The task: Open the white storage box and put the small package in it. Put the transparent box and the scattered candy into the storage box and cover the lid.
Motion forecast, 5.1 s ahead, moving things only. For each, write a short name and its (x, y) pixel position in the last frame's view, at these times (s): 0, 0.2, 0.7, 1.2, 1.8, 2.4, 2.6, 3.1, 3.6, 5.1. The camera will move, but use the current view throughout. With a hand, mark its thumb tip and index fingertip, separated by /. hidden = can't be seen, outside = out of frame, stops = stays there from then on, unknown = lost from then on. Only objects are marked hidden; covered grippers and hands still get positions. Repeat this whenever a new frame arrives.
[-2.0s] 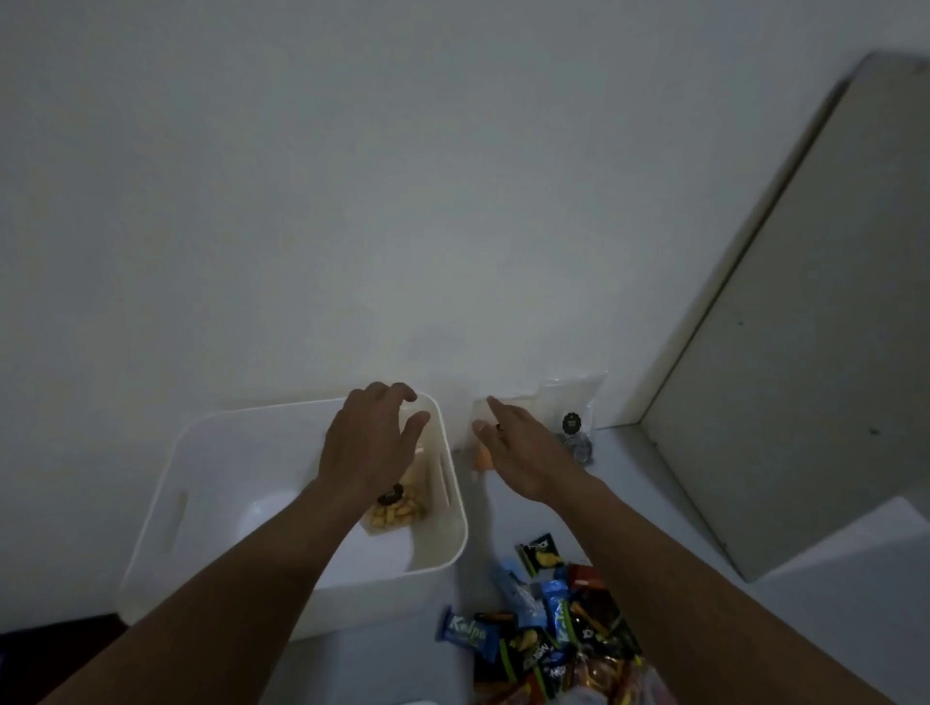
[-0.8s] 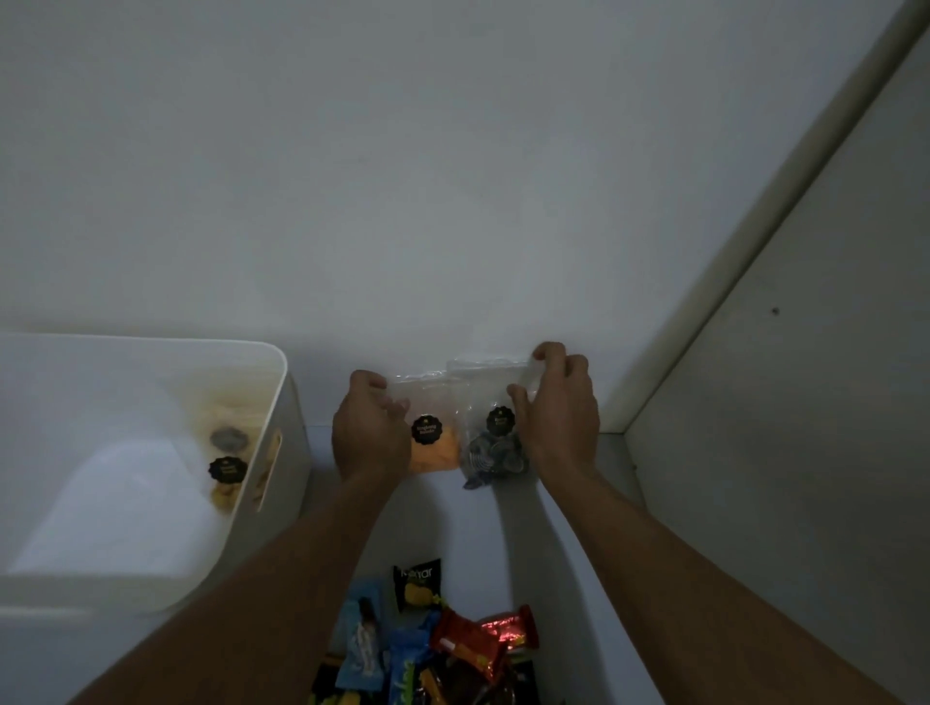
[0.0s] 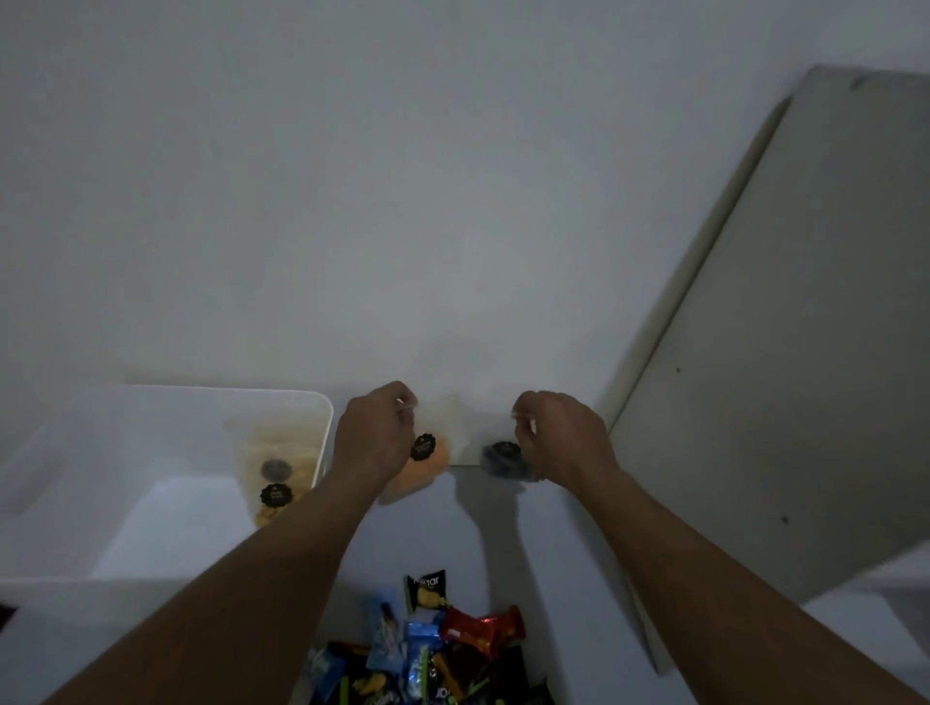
clear pouch of orange snacks: (424, 449) (389, 427) (158, 420) (37, 444) (129, 492) (243, 534) (244, 538) (237, 540) (227, 539) (227, 539)
clear pouch of dark snacks: (501, 443) (492, 440) (274, 425) (175, 484) (245, 512) (275, 481) stops
left hand: (400, 403)/(413, 405) (362, 371)/(383, 371) (111, 349)/(148, 342) (1, 383)/(18, 389) (105, 448)/(111, 446) (229, 495)/(241, 492) (229, 489)/(238, 488) (226, 478)/(227, 464) (220, 689)/(224, 629) outside
right hand: (526, 417)/(515, 412) (527, 384)/(497, 364) (335, 348)/(316, 341) (231, 422)/(206, 418) (268, 447)/(273, 432) (274, 456)/(313, 427) (272, 450)/(311, 426) (265, 468)/(308, 441) (304, 661)/(357, 581) outside

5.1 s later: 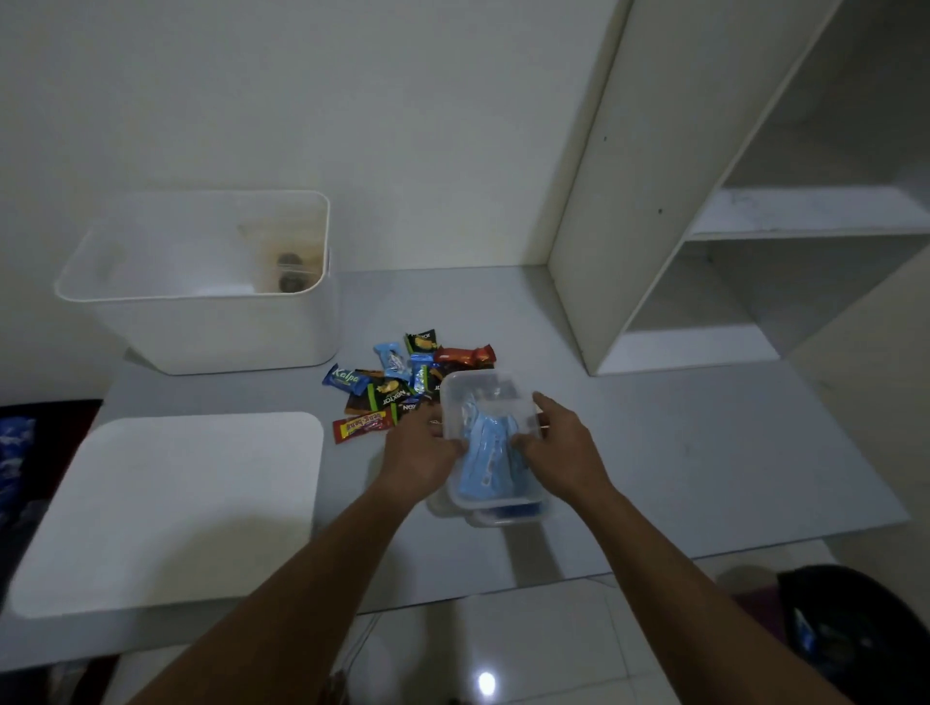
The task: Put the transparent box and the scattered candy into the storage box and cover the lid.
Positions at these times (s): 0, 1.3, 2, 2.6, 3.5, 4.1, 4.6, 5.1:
transparent box of light blue packets: (490, 440) (405, 302) (173, 206) (203, 280) (190, 293) (204, 284) stops
transparent box of dark blue packets: (504, 513) (423, 381) (226, 284) (242, 353) hidden hidden hidden hidden
left hand: (468, 447)/(456, 419) (358, 279)/(322, 219) (80, 176)/(73, 137) (140, 259)/(142, 225) (158, 235)/(153, 215) (282, 221)/(261, 187) (424, 367)/(407, 350) (436, 396)/(410, 353)
right hand: (516, 434)/(529, 396) (422, 295)/(448, 215) (143, 181)/(182, 135) (174, 261)/(215, 222) (175, 234)/(196, 224) (334, 223)/(368, 216) (456, 356)/(476, 345) (441, 383)/(445, 342)

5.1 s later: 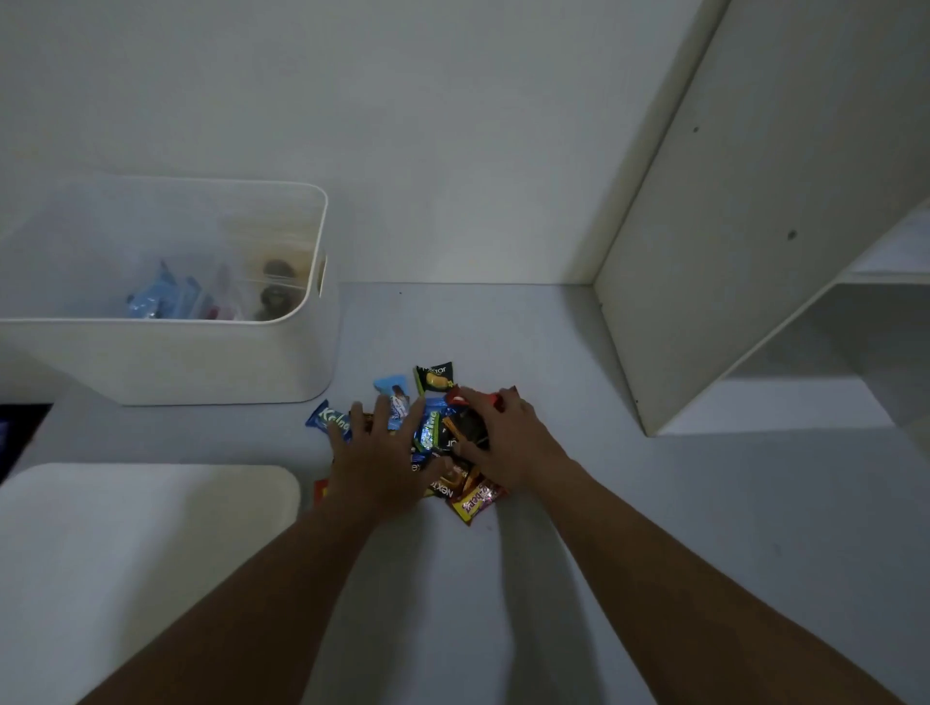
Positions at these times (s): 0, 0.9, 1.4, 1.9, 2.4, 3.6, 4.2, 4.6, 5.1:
handful of candy with light blue and brown wrappers: (397, 414) (428, 403) (363, 282) (80, 168) (105, 217) hidden hidden hidden hidden
handful of candy with red and black-green wrappers: (471, 420) (487, 405) (483, 330) (240, 231) (223, 285) hidden hidden hidden hidden
handful of candy with blue and red wrappers: (328, 419) (328, 419) (328, 419) (328, 419) (328, 419) hidden (376, 447) (394, 467) (410, 441)
handful of candy with blue and black-yellow wrappers: hidden hidden (429, 427) (429, 427) (429, 427) (429, 427) (429, 414) (432, 407) (454, 383)
left hand: (447, 459)/(418, 396) (434, 402)/(430, 389) (383, 279)/(378, 263) (48, 97)/(50, 85) (80, 152)/(86, 146) (332, 394)/(324, 374) (424, 464)/(379, 423) (415, 448)/(404, 449) (419, 421)/(406, 436)
right hand: (454, 441)/(463, 385) (488, 397)/(484, 368) (485, 305)/(480, 274) (224, 195)/(226, 154) (185, 264)/(208, 244) (373, 327)/(401, 302) (412, 399)/(425, 373) (431, 387)/(445, 380) (454, 364)/(470, 369)

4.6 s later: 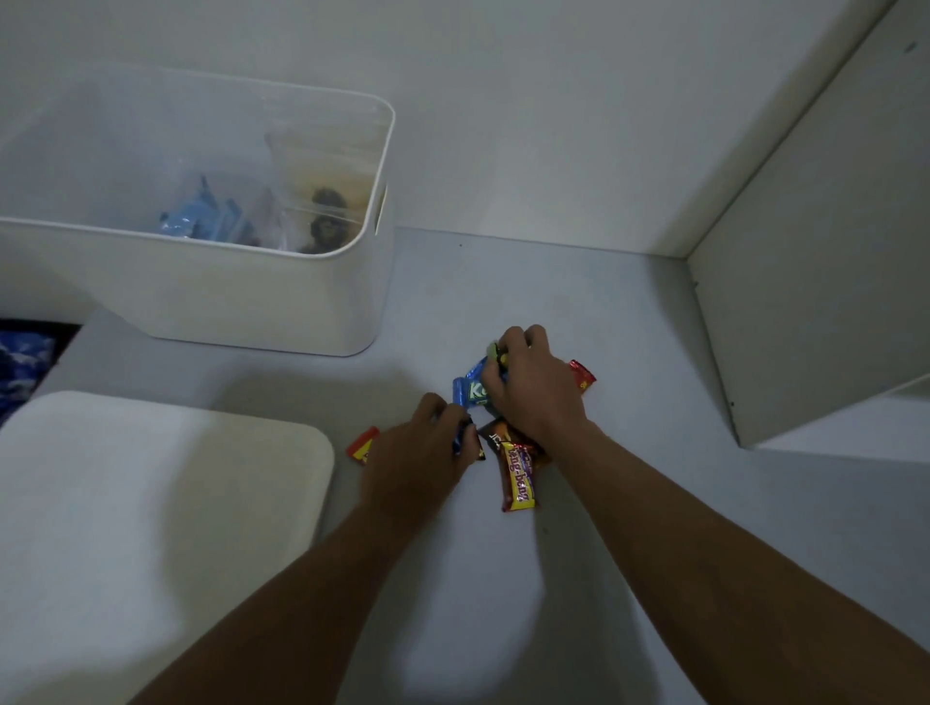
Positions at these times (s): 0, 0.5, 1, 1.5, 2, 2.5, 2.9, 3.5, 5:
handful of candy with blue and red wrappers: (436, 440) (457, 415) (329, 155) (160, 43) (305, 155) (346, 236) (346, 236) hidden hidden
handful of candy with blue and black-yellow wrappers: (487, 379) (519, 356) (432, 168) (229, 123) (241, 224) hidden hidden hidden hidden
black and brown Nextar snack packets: (463, 467) (463, 467) (463, 467) (463, 467) (463, 467) (463, 467) (463, 467) (510, 448) (121, 54)
yellow-red candy bar and black-green packet: (517, 475) (517, 475) (517, 475) (517, 475) (517, 475) (517, 475) (517, 475) (570, 456) (278, 234)
left hand: (468, 426)/(453, 425) (479, 397)/(459, 411) (308, 68)/(295, 127) outside/(105, 7) (247, 59)/(258, 121) (275, 163)/(271, 165) (479, 418)/(486, 379) (496, 466)/(482, 437) (172, 56)/(177, 103)
right hand: (491, 357)/(507, 351) (524, 333)/(542, 341) (434, 107)/(464, 133) (206, 70)/(237, 75) (318, 137)/(363, 137) (345, 170)/(403, 164) (545, 366)/(563, 339) (567, 466)/(573, 450) (301, 115)/(339, 149)

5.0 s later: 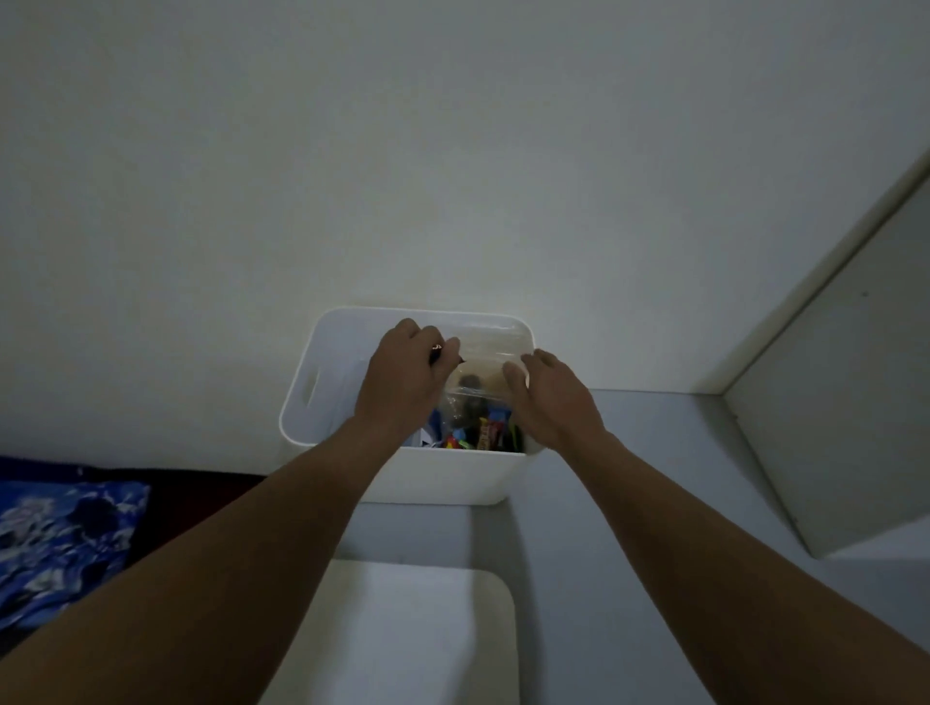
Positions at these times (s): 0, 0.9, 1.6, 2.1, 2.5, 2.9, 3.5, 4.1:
white storage box lid: (400, 638) (400, 638) (372, 690) (350, 702) (311, 631) (383, 486) (432, 380) (424, 382)
left hand: (449, 342)/(437, 361) (394, 528)/(368, 483) outside/(262, 649) (260, 704)/(208, 679) (148, 635)/(118, 587) (207, 494)/(200, 472) (347, 362)/(324, 364) (332, 365)/(296, 351)
right hand: (513, 362)/(518, 369) (504, 496)/(529, 443) outside/(502, 663) outside/(527, 663) (490, 688)/(480, 652) (567, 532)/(567, 505) (545, 388)/(558, 382) (520, 378)/(549, 353)

